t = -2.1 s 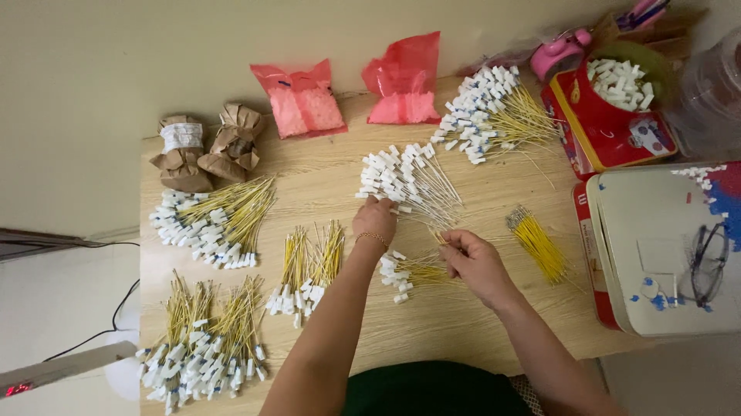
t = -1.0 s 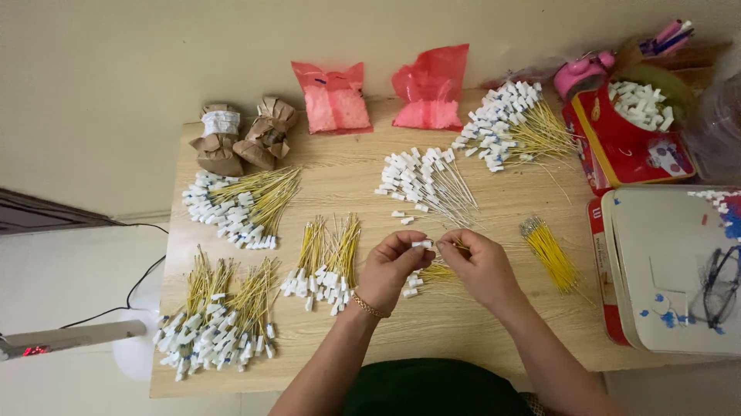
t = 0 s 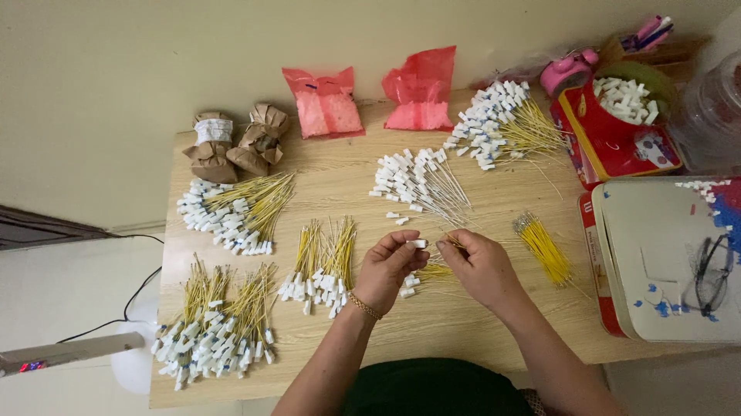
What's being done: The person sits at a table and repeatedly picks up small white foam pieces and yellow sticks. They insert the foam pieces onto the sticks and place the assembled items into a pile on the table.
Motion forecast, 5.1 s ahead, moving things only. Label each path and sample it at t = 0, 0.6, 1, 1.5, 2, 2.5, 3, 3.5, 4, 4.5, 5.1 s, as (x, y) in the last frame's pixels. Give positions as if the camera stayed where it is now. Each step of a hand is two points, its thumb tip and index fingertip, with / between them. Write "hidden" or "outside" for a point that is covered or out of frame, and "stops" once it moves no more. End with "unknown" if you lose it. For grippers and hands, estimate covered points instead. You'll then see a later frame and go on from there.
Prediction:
white piece with thin white stem: (394, 215) (394, 215) (394, 215) (394, 215) (397, 215) (409, 237) (426, 246) (424, 247) (426, 246) (428, 248) (428, 253)
small bunch of yellow sticks: (454, 244) (447, 248) (443, 246) (472, 232) (464, 237) (443, 241) (446, 248) (447, 248) (448, 243) (448, 244) (444, 248)
left hand: (412, 244)/(416, 234) (418, 254)/(420, 243) (420, 255)/(422, 248) (413, 256)/(413, 247) (394, 227)/(395, 219) (415, 242)/(414, 236) (426, 247)/(427, 243) (422, 249)/(423, 244) (417, 246)/(423, 238) (420, 245)/(422, 237) (420, 250)/(422, 246)
right hand: (445, 248)/(443, 251) (442, 253)/(437, 254) (440, 256)/(439, 259) (475, 231)/(470, 233) (456, 240)/(453, 238) (438, 247)/(435, 240) (439, 254)/(436, 250) (439, 254)/(437, 250) (448, 248)/(446, 250) (443, 252)/(443, 252) (440, 254)/(442, 257)

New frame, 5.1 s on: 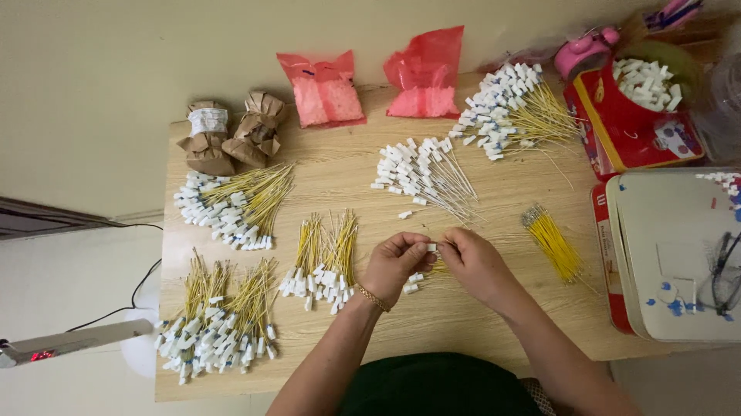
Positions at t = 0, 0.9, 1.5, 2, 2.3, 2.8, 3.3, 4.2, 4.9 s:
white piece with thin white stem: (431, 247) (412, 244) hidden hidden hidden hidden hidden hidden hidden
white piece with thin white stem: (405, 214) (403, 214) (414, 232) (425, 240) (427, 238) (426, 242) hidden hidden hidden
small bunch of yellow sticks: (447, 244) (477, 228) (445, 232) (450, 242) (450, 240) hidden hidden hidden hidden
small bunch of yellow sticks: hidden hidden hidden hidden hidden hidden hidden (551, 234) (528, 210)
left hand: (422, 245)/(424, 241) (406, 225)/(402, 217) (409, 234)/(413, 221) (417, 235)/(422, 231) (417, 234)/(423, 229) (429, 251)/(426, 246) (421, 219)/(422, 211) (426, 214)/(424, 202) (422, 220)/(415, 212)
right hand: (443, 250)/(444, 253) (475, 227)/(472, 226) (439, 238)/(436, 234) (440, 251)/(440, 245) (443, 245)/(442, 243) (456, 240)/(453, 239) (554, 251)/(566, 246) (554, 245)/(559, 247) (533, 216)/(526, 218)

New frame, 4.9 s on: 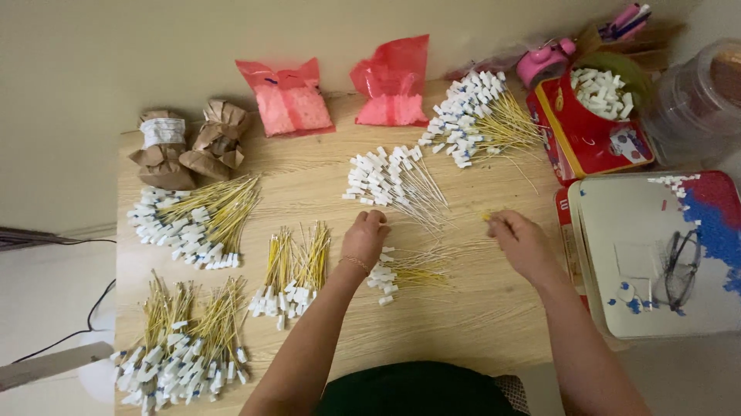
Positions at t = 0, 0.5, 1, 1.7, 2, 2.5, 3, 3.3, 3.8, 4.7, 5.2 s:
white piece with thin white stem: (383, 224) (395, 239) (394, 242) (390, 255) (395, 257) (391, 257) (389, 255) (387, 256) (388, 260) (391, 260) (386, 252)
small bunch of yellow sticks: (491, 218) (406, 260) (400, 271) (410, 254) (414, 258) (421, 251) (429, 255) (422, 257) (425, 258) (411, 253) (440, 226)
left hand: (389, 231)/(382, 223) (400, 228)/(397, 219) (396, 231)/(395, 222) (395, 263)/(391, 251) (397, 262)/(396, 257) (392, 256)/(393, 256) (385, 258)/(391, 247) (386, 260)/(386, 242) (387, 264)/(384, 241) (392, 265)/(389, 250) (382, 263)/(386, 253)
right hand: (496, 224)/(489, 226) (419, 269)/(409, 263) (411, 288)/(412, 288) (415, 268)/(411, 267) (417, 263)/(411, 274) (411, 259)/(410, 259) (415, 268)/(413, 262) (412, 268)/(415, 260) (413, 271)/(421, 264) (408, 264)/(410, 264) (435, 232)/(433, 238)

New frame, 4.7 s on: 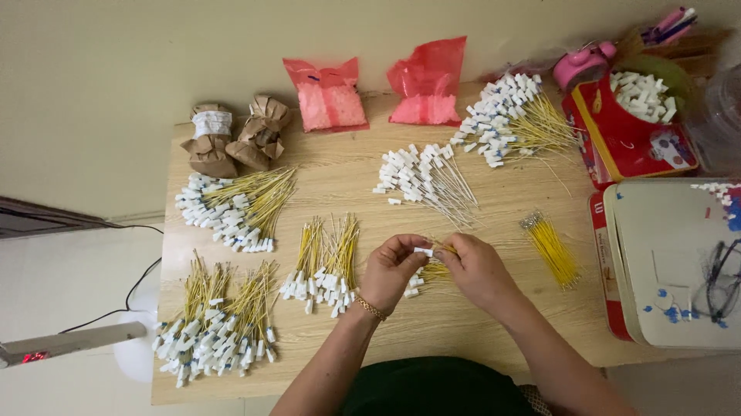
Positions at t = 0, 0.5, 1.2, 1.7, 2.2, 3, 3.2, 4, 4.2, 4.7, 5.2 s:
white piece with thin white stem: (395, 201) (395, 201) (402, 219) (424, 239) stops
small bunch of yellow sticks: (445, 246) (473, 223) (468, 229) (452, 239) (459, 239) (456, 241) (453, 240) (458, 242) (465, 240) (458, 243) (453, 243)
left hand: (425, 257)/(423, 242) (411, 259)/(416, 249) (406, 227)/(403, 220) (424, 243)/(427, 240) (424, 239)/(427, 236) (418, 242)/(422, 236) (414, 240)/(420, 234) stops
right hand: (441, 256)/(443, 256) (468, 229)/(465, 235) (457, 233)/(456, 225) (439, 250)/(437, 243) (443, 250)/(443, 246) (445, 250)/(442, 253) (442, 248)/(441, 251) (444, 249)/(448, 255) (452, 250)/(450, 253) (442, 249)/(449, 247) (444, 250)/(445, 250)

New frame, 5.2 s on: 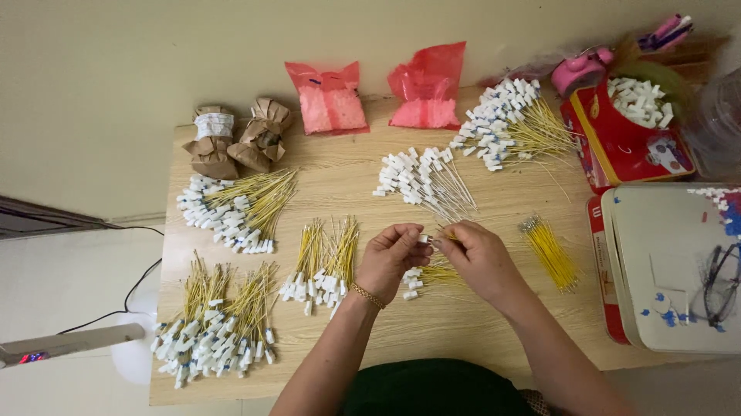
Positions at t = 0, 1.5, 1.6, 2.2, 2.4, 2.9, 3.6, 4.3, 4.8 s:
white piece with thin white stem: hidden (407, 211) (408, 212) (414, 232) (416, 237) (423, 241) (421, 245) (421, 250) hidden
small bunch of yellow sticks: (450, 237) (469, 220) (464, 219) (448, 229) (450, 235) (450, 239) (440, 244) (435, 242) (458, 229)
left hand: (414, 229)/(419, 229) (411, 218)/(409, 209) (411, 220)/(409, 212) (414, 238)/(410, 227) (409, 235)/(411, 229) (414, 236)/(416, 233) (412, 238)/(414, 237) (413, 245)/(415, 244) (417, 242)/(411, 241)
right hand: (442, 244)/(443, 243) (462, 229)/(461, 227) (456, 224)/(455, 226) (434, 238)/(434, 233) (435, 242)/(438, 237) (440, 247)/(438, 241) (433, 250)/(433, 250) (431, 251)/(433, 247) (455, 236)/(451, 231)

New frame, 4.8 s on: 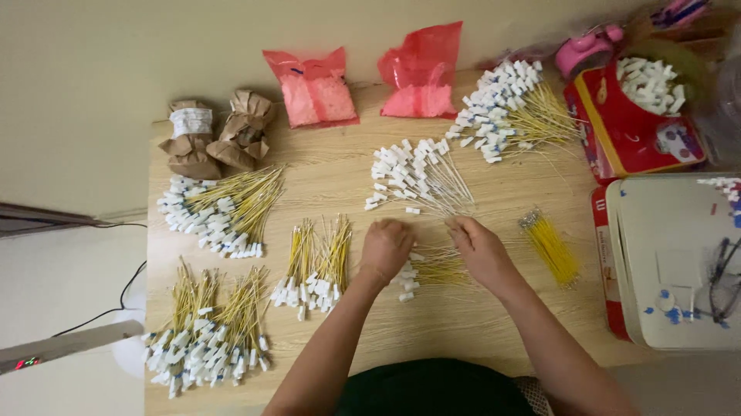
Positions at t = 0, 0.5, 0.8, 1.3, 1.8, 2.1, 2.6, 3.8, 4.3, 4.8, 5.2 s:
white piece with thin white stem: (412, 210) (413, 214) (413, 231) (413, 252) (410, 251) (408, 251) (413, 253) hidden hidden hidden hidden
white piece with thin white stem: hidden hidden hidden hidden hidden hidden hidden (411, 196) (406, 201) (413, 245) (420, 248)
small bunch of yellow sticks: (457, 226) (463, 230) (450, 232) (446, 245) (448, 247) (448, 248) (444, 246) (469, 235) (459, 229) (440, 248) (444, 250)
left hand: (414, 237)/(408, 235) (414, 219)/(413, 212) (418, 232)/(420, 223) (416, 241)/(419, 238) (410, 243)/(413, 231) (409, 244)/(410, 232) (415, 248)/(418, 236) (405, 200)/(408, 193) (409, 208)/(411, 197) (413, 249)/(415, 237) (419, 249)/(422, 247)
right hand: (454, 234)/(449, 227) (451, 240)/(448, 235) (440, 240)/(438, 233) (435, 252)/(432, 244) (435, 253)/(435, 246) (435, 255)/(439, 250) (431, 252)/(432, 247) (466, 243)/(464, 237) (451, 237)/(451, 230) (429, 260)/(432, 253) (433, 258)/(431, 246)

